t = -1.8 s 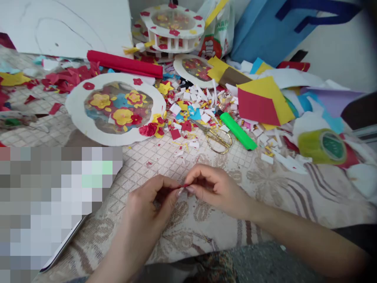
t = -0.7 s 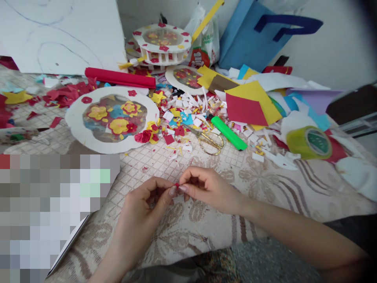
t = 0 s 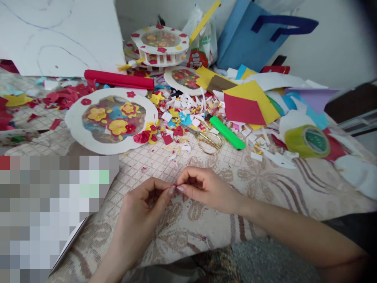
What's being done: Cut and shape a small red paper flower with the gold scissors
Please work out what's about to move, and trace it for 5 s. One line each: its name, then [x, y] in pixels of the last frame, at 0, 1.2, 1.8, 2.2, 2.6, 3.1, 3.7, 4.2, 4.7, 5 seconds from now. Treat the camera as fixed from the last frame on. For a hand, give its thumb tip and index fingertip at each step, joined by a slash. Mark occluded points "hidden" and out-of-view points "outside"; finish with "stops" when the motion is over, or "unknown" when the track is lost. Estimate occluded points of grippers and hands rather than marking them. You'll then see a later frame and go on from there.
right hand: [180, 189]/[181, 192] [178, 189]/[183, 193] [178, 189]/[182, 192] [179, 188]/[180, 189] [179, 184]/[179, 186] [182, 190]/[176, 191] [176, 187]/[179, 188] [176, 182]/[177, 185] [177, 187]/[180, 187] [177, 186]/[181, 187]

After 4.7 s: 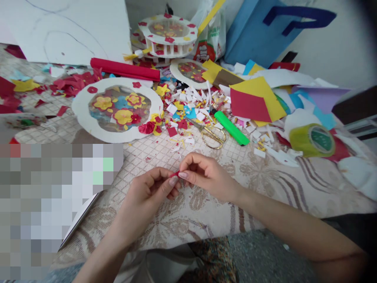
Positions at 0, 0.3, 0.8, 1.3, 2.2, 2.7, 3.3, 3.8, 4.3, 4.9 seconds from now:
small red paper piece: [175, 175] [177, 174] [174, 178] [178, 180] [178, 179] [178, 180] [178, 180] [178, 179] [185, 169] [186, 166]
left hand: [178, 179]/[179, 184] [177, 179]/[179, 186] [180, 182]/[180, 187] [107, 183]/[88, 151] [109, 176]/[92, 149] [91, 178]/[70, 150] [96, 174]/[71, 147] [100, 170]/[70, 143] unknown
right hand: [181, 176]/[183, 176] [181, 175]/[184, 177] [181, 177]/[182, 175] [182, 179]/[185, 181] [183, 178]/[186, 181] [182, 179]/[186, 181] [182, 179]/[186, 181] [183, 178]/[186, 180] [189, 168]/[191, 171] [191, 163]/[190, 169]

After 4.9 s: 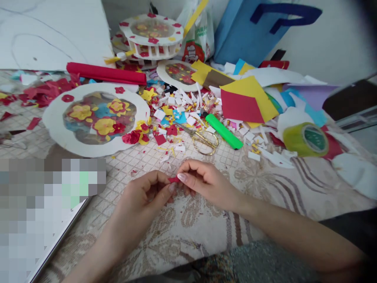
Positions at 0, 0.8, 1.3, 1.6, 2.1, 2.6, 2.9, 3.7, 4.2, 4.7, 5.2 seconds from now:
left hand: [176, 186]/[174, 193] [179, 179]/[177, 186] [179, 182]/[179, 188] [178, 180]/[178, 187] [179, 180]/[179, 188] [180, 182]/[181, 190] [184, 186]/[181, 189] [181, 181]/[183, 189] [181, 185]/[181, 192] [181, 187]/[182, 190] [179, 183]/[180, 188]

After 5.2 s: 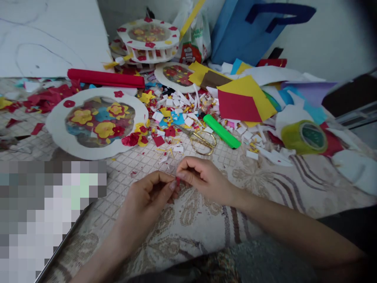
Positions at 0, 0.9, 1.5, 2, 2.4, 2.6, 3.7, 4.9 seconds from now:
small red paper piece: [177, 181] [173, 179] [174, 179] [174, 180] [174, 177] [173, 178] [177, 184] [177, 168]
left hand: [177, 183]/[178, 188] [174, 178]/[177, 186] [176, 181]/[181, 184] [178, 184]/[180, 184] [176, 182]/[178, 182] [177, 183]/[179, 183] [180, 187]/[180, 191] [179, 168]/[177, 176]
right hand: [178, 175]/[180, 179] [179, 183]/[176, 185] [179, 178]/[180, 181] [178, 178]/[180, 181] [178, 174]/[174, 175] [175, 180]/[176, 179] [176, 179]/[182, 186] [206, 140]/[207, 139]

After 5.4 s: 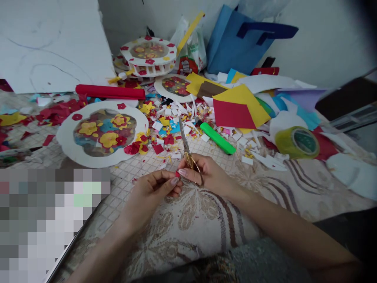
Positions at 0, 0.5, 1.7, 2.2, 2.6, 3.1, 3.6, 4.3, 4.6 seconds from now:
small red paper piece: [178, 175] [177, 177] [161, 164] [161, 165] [161, 166] [162, 169] [162, 173] stops
gold scissors: [188, 158] [188, 161] [185, 184] [184, 184] [184, 185] [187, 186] stops
left hand: [179, 180]/[180, 182] [180, 181]/[179, 183] [164, 169]/[163, 171] [164, 170]/[162, 171] [164, 171]/[163, 172] [163, 174]/[164, 175] [161, 178]/[162, 179] stops
right hand: [180, 174]/[182, 172] [178, 180]/[182, 177] [179, 202]/[193, 195] [178, 198]/[193, 197] [181, 191]/[190, 199] [183, 193]/[194, 198] [185, 196]/[198, 201] [182, 200]/[199, 201] [182, 198]/[199, 201]

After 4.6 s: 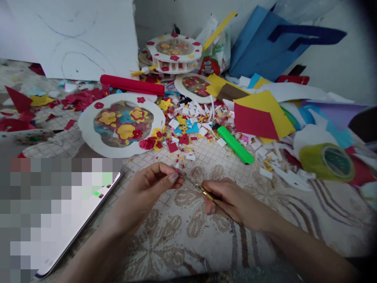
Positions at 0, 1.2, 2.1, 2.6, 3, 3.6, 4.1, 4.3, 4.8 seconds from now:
small red paper piece: [177, 172] [180, 180] [181, 183] [181, 182] [188, 185] stops
gold scissors: [204, 193] [208, 194] [212, 196] [211, 194] [220, 168] [220, 173] [222, 172] stops
left hand: [177, 176]/[178, 178] [178, 184]/[178, 184] [181, 188]/[180, 189] [181, 187]/[180, 189] [188, 187]/[188, 190] [192, 188]/[190, 194] [191, 186]/[189, 190] stops
right hand: [197, 203]/[214, 210] [204, 203]/[218, 208] [210, 212]/[224, 212] [208, 202]/[223, 211] [207, 188]/[208, 184] [205, 197]/[206, 191] [208, 193]/[208, 189] stops

